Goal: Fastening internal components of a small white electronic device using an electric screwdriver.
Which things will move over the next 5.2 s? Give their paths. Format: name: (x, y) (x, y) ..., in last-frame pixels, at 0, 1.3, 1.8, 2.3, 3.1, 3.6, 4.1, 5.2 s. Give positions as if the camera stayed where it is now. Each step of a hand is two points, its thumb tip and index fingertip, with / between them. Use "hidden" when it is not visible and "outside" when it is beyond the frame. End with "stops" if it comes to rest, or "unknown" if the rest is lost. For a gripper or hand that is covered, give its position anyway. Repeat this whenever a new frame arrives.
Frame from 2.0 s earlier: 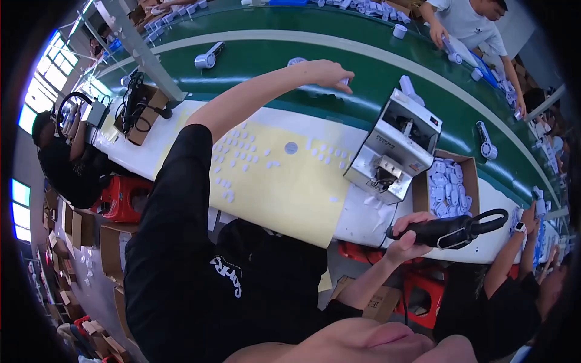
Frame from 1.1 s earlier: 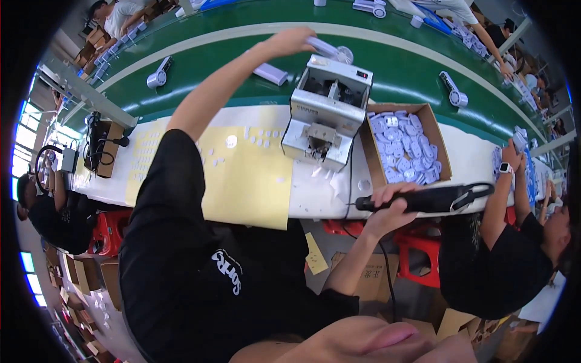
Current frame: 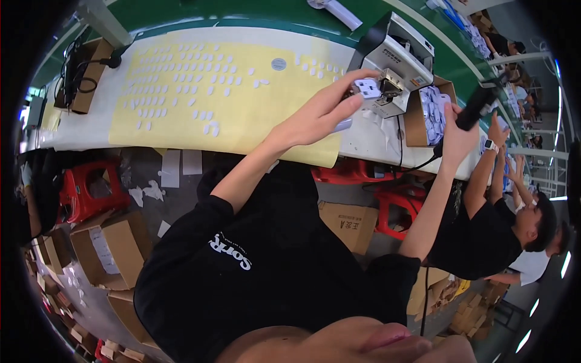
black electric screwdriver: (476, 107) (345, 180) (355, 179) (463, 121) (455, 75) (477, 101) (450, 53) (457, 76)
white handheld fan: (358, 98) (338, 104) (344, 106) (344, 102) (339, 97) (339, 96) (340, 94) (336, 91)
small white plastic end cap: (444, 102) (355, 113) (359, 101) (355, 100) (351, 93) (352, 91) (353, 89) (349, 87)
left hand: (365, 106)/(368, 88) (357, 129)/(354, 93) (359, 114)/(364, 91) (364, 119)/(364, 91) (357, 105)/(358, 88) (358, 105)/(358, 89) (357, 104)/(361, 82) (357, 99)/(355, 87)
right hand: (445, 104)/(450, 111) (369, 127)/(377, 134) (364, 124)/(371, 136) (444, 103)/(440, 109) (469, 80)/(438, 64) (530, 160)/(488, 76) (533, 126)/(452, 29) (479, 85)/(442, 63)

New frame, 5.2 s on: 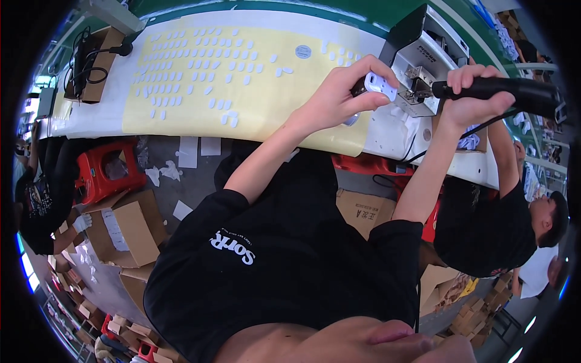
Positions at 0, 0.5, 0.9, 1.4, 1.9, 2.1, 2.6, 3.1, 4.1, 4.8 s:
black electric screwdriver: (495, 90) (484, 76) hidden hidden hidden hidden (485, 79) (493, 96) (495, 82) (483, 75)
left hand: (390, 102)/(388, 86) (388, 104)/(389, 87) (390, 105)/(393, 86) (392, 107)/(394, 79) (393, 108)/(394, 82) (392, 108)/(393, 83) (393, 109)/(394, 86) (395, 107)/(393, 85) (397, 114)/(396, 85) (395, 114)/(390, 87)
right hand: (517, 106)/(480, 72) (509, 81)/(472, 63) unknown

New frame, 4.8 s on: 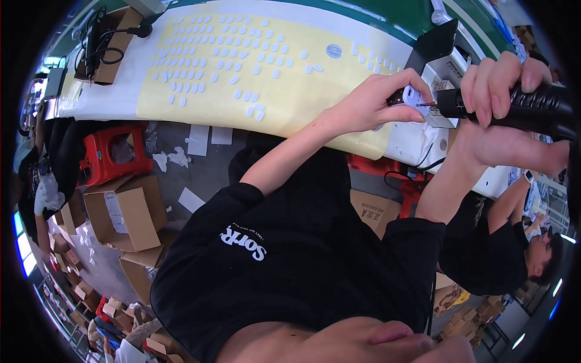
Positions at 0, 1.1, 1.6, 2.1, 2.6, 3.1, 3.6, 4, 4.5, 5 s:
black electric screwdriver: (513, 105) (490, 178) (486, 171) (483, 165) (510, 156) (480, 123) (477, 122) (479, 124) (503, 176) (495, 153)
white handheld fan: (401, 99) outside (422, 3) (422, 3) (422, 3) (363, 27) (413, 112) (391, 105) (418, 123) (421, 137)
white handheld fan: hidden outside outside outside outside (464, 59) (456, 136) (449, 130) (453, 132) (441, 142)
small white plastic end cap: hidden hidden hidden hidden hidden hidden hidden hidden (484, 162) (448, 146)
left hand: (424, 124)/(420, 98) (410, 10)/outside (486, 123)/(497, 128) (414, 15)/(423, 15) outside (417, 48)/(407, 7) (432, 140)/(433, 109) (426, 136)/(423, 107) (441, 150)/(446, 116) (436, 173)/(447, 129)
right hand: (570, 200)/(529, 83) (483, 182)/(468, 151) (481, 182)/(462, 155) (468, 161)/(458, 147) (493, 144)/(489, 151) (465, 144)/(473, 144) (462, 144)/(473, 141) (464, 147)/(470, 148) (489, 168)/(489, 159) (456, 141)/(465, 139)

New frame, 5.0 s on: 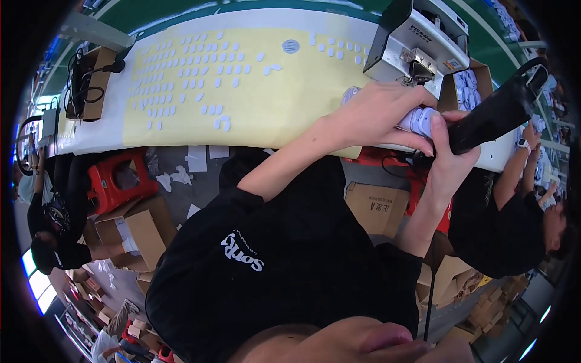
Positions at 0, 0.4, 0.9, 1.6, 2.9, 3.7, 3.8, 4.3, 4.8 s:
black electric screwdriver: (486, 120) (456, 96) (516, 88) (499, 70) (529, 100) (484, 34) (478, 33) (517, 82) (494, 61)
white handheld fan: (407, 118) (395, 118) (378, 87) (371, 87) (384, 85) (376, 85) stops
white handheld fan: (407, 118) (409, 117) (383, 79) (392, 80) (379, 77) stops
small white plastic end cap: (428, 122) (412, 119) (391, 81) (386, 78) (394, 79) stops
left hand: (420, 155)/(424, 102) (415, 156)/(420, 98) (404, 99)/(397, 73) (399, 94)/(394, 72) (408, 102)/(402, 75) (402, 100)/(395, 71) (400, 98)/(392, 68) (401, 99)/(397, 72) unknown
right hand: (436, 115)/(448, 111) (417, 115)/(430, 106) (548, 109)/(511, 65) (528, 87)/(486, 52) unknown

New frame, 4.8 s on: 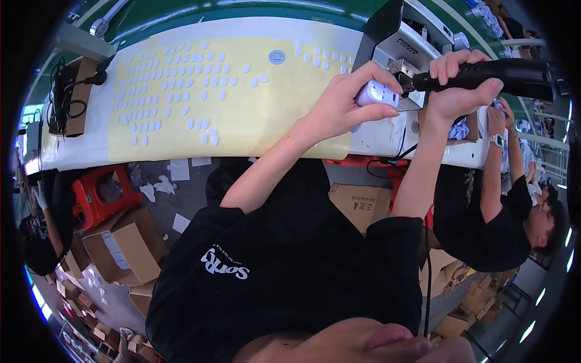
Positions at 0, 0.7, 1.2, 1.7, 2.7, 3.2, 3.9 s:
black electric screwdriver: (481, 76) (512, 116) (491, 87) (493, 73) (459, 150) (446, 129) (435, 158)
white handheld fan: (367, 95) (373, 95) (373, 95) (367, 97) outside (473, 49) (473, 49)
white handheld fan: (367, 95) (373, 95) (373, 95) (367, 97) outside (473, 49) (473, 49)
white handheld fan: hidden hidden hidden hidden (493, 140) (493, 140) (480, 139)

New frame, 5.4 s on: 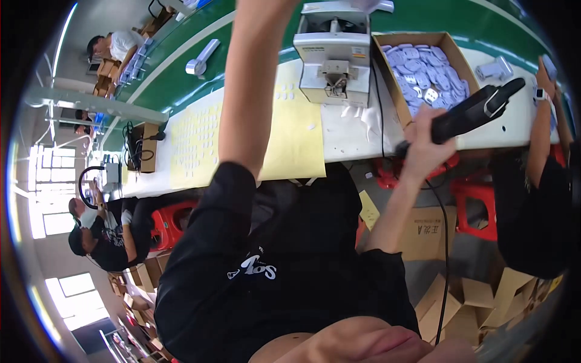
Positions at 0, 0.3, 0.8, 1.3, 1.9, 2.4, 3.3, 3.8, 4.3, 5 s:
black electric screwdriver: (461, 118) (421, 51) (421, 64) (425, 70) (327, 69) (349, 23) (291, 23) (345, 25) (230, 42) (301, 21)
white handheld fan: hidden (247, 101) (254, 101) (243, 113) (240, 115) (227, 109) (215, 118) (229, 116) stops
small white plastic end cap: hidden hidden hidden (398, 88) (306, 106) (281, 99) (280, 97) (287, 101) stops
right hand: (424, 107)/(427, 111) (419, 78)/(429, 82) (416, 82)/(434, 72) (398, 73)/(410, 72) (311, 106)/(323, 103) (353, 1)/(346, 13) outside (345, 5)/(340, 19) outside/(181, 18) outside/(296, 2)

